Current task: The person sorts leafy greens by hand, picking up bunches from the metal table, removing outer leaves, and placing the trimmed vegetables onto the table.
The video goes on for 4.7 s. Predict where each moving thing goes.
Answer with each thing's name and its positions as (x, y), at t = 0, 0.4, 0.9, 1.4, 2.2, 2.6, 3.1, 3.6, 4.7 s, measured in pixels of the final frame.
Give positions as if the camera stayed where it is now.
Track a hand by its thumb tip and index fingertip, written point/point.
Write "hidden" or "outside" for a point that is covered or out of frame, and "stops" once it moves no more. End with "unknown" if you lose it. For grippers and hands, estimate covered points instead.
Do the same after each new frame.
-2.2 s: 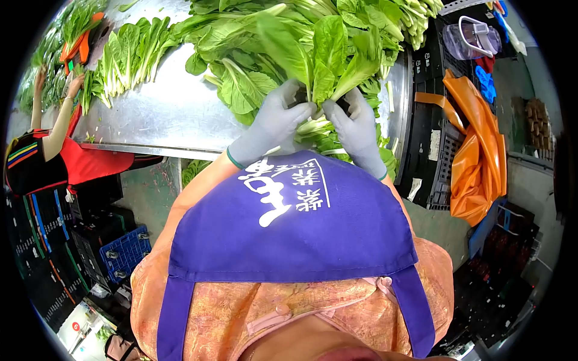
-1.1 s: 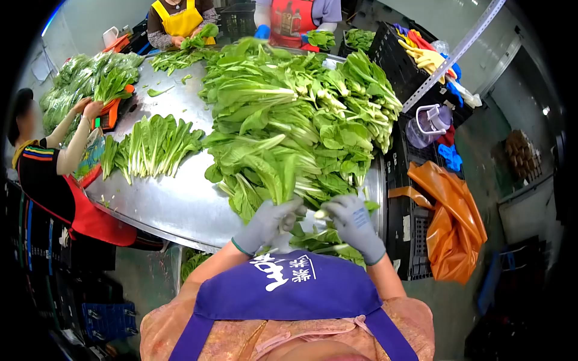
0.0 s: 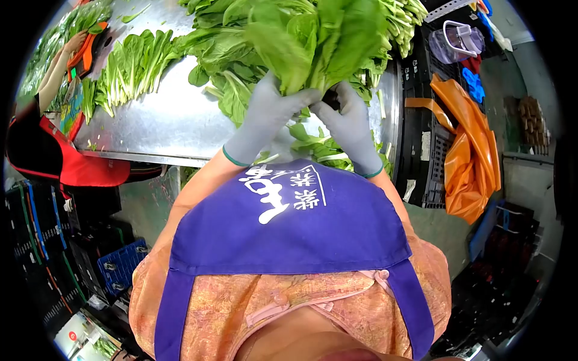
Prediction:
bunch of leafy greens: (312, 45) (297, 46) (284, 51) (276, 56) (269, 57) (263, 54) (301, 67) (299, 63) (304, 74)
green outer leaf: hidden hidden hidden hidden (383, 97) (400, 139) (387, 129) stops
left hand: (313, 88)/(305, 81) (307, 84)/(299, 81) (298, 84)/(293, 83) (293, 83)/(290, 80) (293, 91)/(301, 84) (297, 85)/(299, 81) (312, 103)/(317, 99) (304, 97)/(312, 94) (326, 123)/(331, 110)
right hand: (315, 104)/(323, 100) (314, 104)/(322, 101) (311, 102)/(313, 93) (315, 101)/(319, 95) (326, 97)/(320, 96) (372, 125)/(361, 125) (331, 109)/(330, 115) (331, 105)/(329, 111) (422, 98)/(420, 90)

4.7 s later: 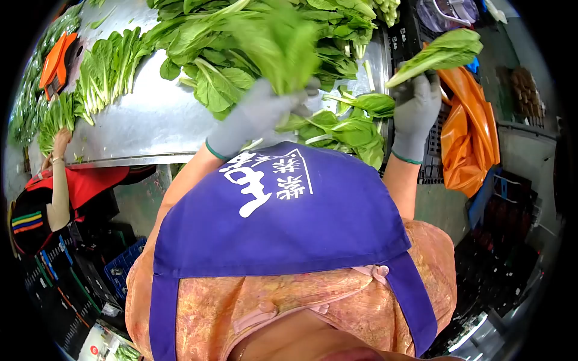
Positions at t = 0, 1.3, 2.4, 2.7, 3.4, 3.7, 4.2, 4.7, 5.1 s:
bunch of leafy greens: (278, 52) (197, 48) (214, 19) (187, 32) (218, 14) (205, 31) (208, 40) (88, 86) (100, 67)
left hand: (307, 104)/(313, 89) (222, 72)/(230, 56) (246, 49)/(241, 36) (223, 53)/(223, 41) (263, 50)/(259, 32) (244, 58)/(241, 42) (240, 82)/(233, 62) (111, 96)/(106, 96) (100, 80)/(82, 89)
right hand: (415, 70)/(411, 61) (283, 47)/(252, 42) (269, 38)/(260, 29) (278, 31)/(259, 20) (273, 50)/(278, 24) (273, 46)/(273, 21) (250, 84)/(247, 69) (253, 104)/(242, 82) (265, 102)/(254, 84)

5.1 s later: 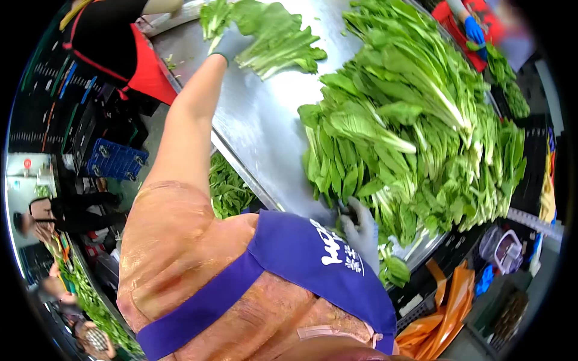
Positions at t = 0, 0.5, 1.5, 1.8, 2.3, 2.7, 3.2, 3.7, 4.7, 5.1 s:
bunch of leafy greens: hidden hidden (338, 219) (411, 233) (411, 242) (390, 206) (387, 202) (378, 184) (387, 218) (378, 201)
left hand: (252, 36)/(232, 22) (295, 138)/(299, 132) (306, 216)/(310, 212) (357, 247)/(366, 236) (368, 241)/(375, 225) (368, 240)/(379, 226) (363, 238)/(373, 216) (362, 228)/(369, 207) (358, 244)/(374, 229) (364, 247)/(375, 227)
right hand: (345, 219)/(352, 200) (334, 229)/(341, 209) (319, 251)/(324, 234) (357, 249)/(360, 232) (375, 247)/(374, 237) (366, 253)/(377, 236) (360, 246)/(371, 238) (359, 253)/(363, 246) (374, 246)/(379, 228) (362, 238)/(377, 223)

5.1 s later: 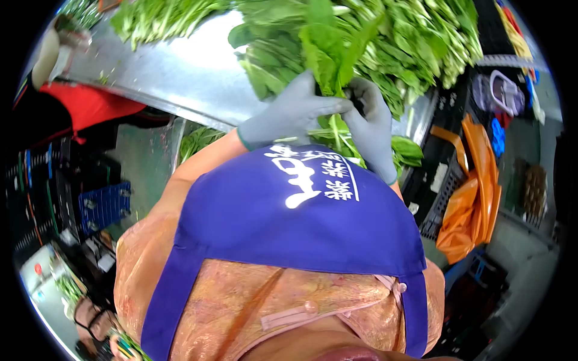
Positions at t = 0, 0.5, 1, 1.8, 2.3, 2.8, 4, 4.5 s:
bunch of leafy greens: (332, 54) (249, 33) (259, 48) (314, 23) (320, 31) (313, 37) (253, 42) (344, 39)
left hand: (346, 104)/(347, 83) (239, 62)/(236, 49) (268, 79)/(277, 73) (340, 81)/(341, 68) (354, 93)/(355, 75) (335, 75)/(346, 59) (253, 79)/(264, 70) (349, 84)/(358, 73)
right hand: (341, 100)/(348, 81) (339, 110)/(338, 95) (323, 132)/(320, 123) (387, 89)/(381, 79) (385, 100)/(395, 76) (372, 96)/(379, 81) (337, 143)/(337, 131) (373, 95)/(375, 74)

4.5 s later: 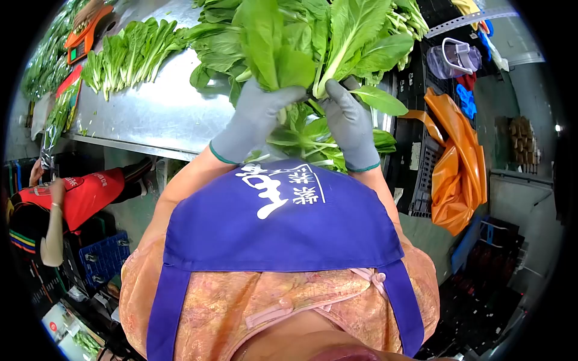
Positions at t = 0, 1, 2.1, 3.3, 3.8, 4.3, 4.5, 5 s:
bunch of leafy greens: (284, 52) (285, 41) (317, 60) (296, 62) (291, 63) (291, 67) (252, 57) (137, 38)
left hand: (296, 92)/(302, 79) (292, 91)/(296, 73) (310, 101)/(308, 86) (291, 91)/(289, 80) (283, 94)/(284, 86) (290, 113)/(275, 72) (252, 102)/(232, 67) (143, 59)/(126, 54)
right hand: (324, 95)/(322, 76) (308, 98)/(315, 73) (325, 110)/(330, 102) (319, 112)/(312, 113) (311, 109)/(303, 115) (295, 121)/(292, 102) (271, 132)/(259, 101) (291, 122)/(283, 103)

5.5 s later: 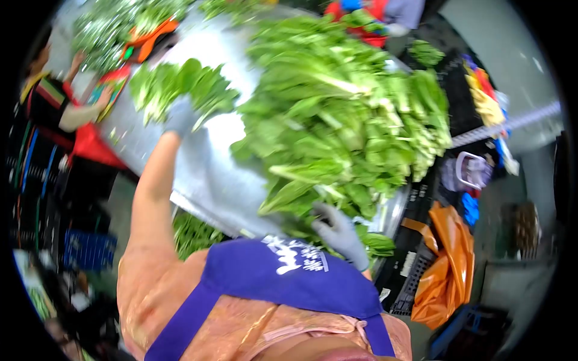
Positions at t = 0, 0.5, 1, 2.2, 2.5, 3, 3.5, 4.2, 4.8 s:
bunch of leafy greens: (289, 196) (289, 196) (289, 196) (294, 204) (311, 185) (362, 197) (395, 204) (305, 174) (340, 182)
green leaf with white stem: hidden hidden hidden hidden hidden hidden hidden (387, 229) (378, 254)
left hand: (198, 110)/(188, 96) (202, 131)/(194, 125) (224, 131)/(222, 124) (272, 228)/(275, 218) (293, 226)/(298, 213) (323, 226)/(326, 208) (312, 240)/(319, 218) (325, 211)/(334, 204) (330, 216)/(331, 198)
right hand: (317, 225)/(317, 205) (311, 229)/(312, 209) (307, 232)/(307, 213) (346, 233)/(350, 222) (327, 249)/(331, 238) (343, 226)/(335, 215) (362, 226)/(358, 217) (363, 228)/(366, 216) (325, 232)/(326, 221)

